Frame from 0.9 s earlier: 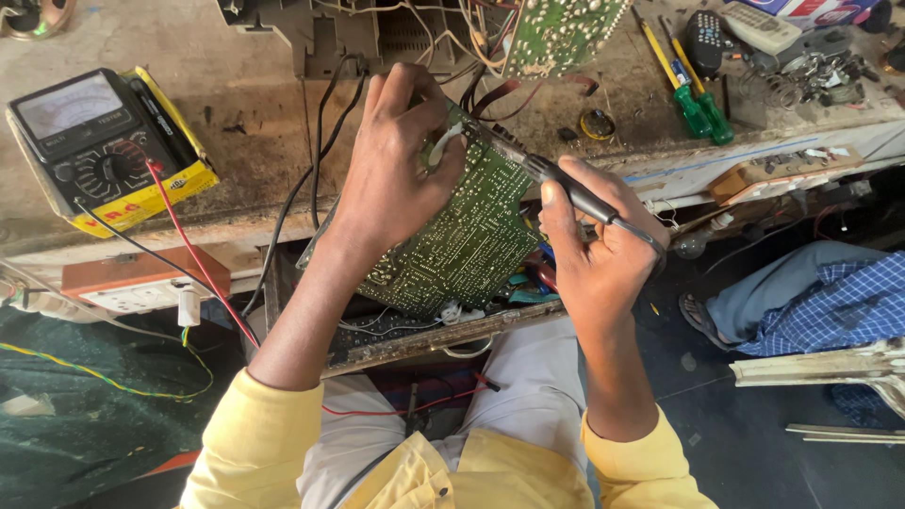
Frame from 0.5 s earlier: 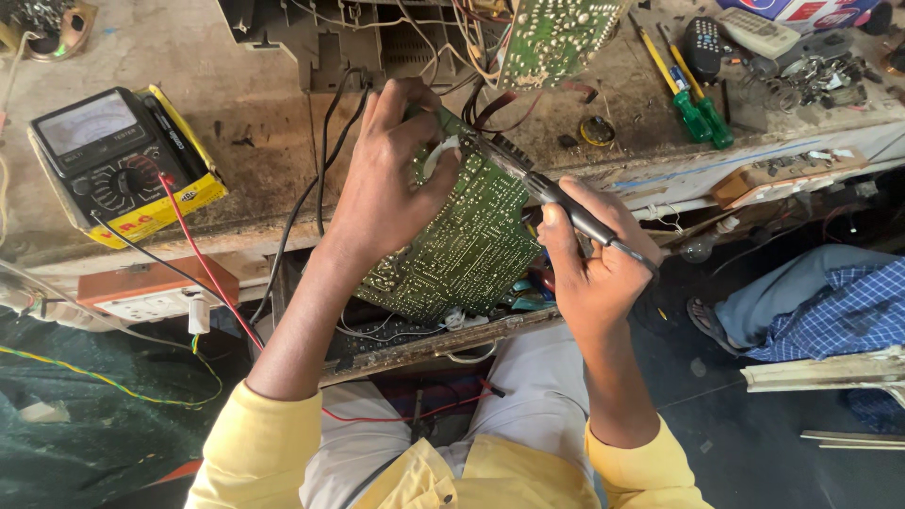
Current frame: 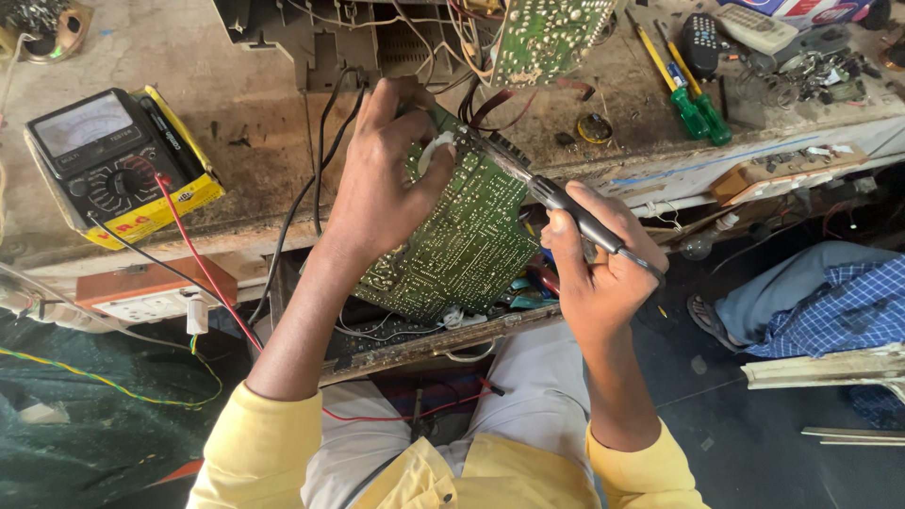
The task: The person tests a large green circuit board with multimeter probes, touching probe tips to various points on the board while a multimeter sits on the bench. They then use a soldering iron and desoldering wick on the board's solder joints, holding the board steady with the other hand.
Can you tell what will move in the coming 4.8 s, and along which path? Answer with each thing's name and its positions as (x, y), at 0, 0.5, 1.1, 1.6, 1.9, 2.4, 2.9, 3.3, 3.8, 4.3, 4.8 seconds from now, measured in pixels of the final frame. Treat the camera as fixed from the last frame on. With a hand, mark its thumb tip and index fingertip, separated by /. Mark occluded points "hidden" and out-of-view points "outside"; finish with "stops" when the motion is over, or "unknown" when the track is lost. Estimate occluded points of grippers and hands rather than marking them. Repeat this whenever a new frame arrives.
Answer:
soldering iron with black handle: (552, 195) (718, 205) (740, 195) (745, 203) (753, 216) (585, 204) (562, 194) (559, 190) (548, 197) (548, 185) (541, 174)
white desoldering wick spool: (437, 150) (552, 178) (580, 168) (603, 161) (617, 156) (455, 146) (447, 145) stops
large green circuit board: (433, 226) (418, 209) (418, 209) (418, 209) (418, 209) (437, 218) stops
left hand: (441, 155)/(428, 147) (552, 195)/(549, 165) (596, 117)/(600, 103) (603, 105)/(615, 92) (612, 170)/(609, 145) (456, 152)/(445, 141) (450, 151)/(438, 144) (447, 152)/(437, 142) (448, 152)/(437, 147) stops
right hand: (561, 213)/(576, 186) (753, 228)/(765, 211) (756, 210)/(767, 199) (762, 219)/(772, 208) (779, 234)/(782, 222) (606, 221)/(619, 198) (577, 212)/(591, 188) (574, 209)/(586, 185) (553, 212)/(568, 185) (557, 208)/(561, 178) (547, 191)/(550, 161)

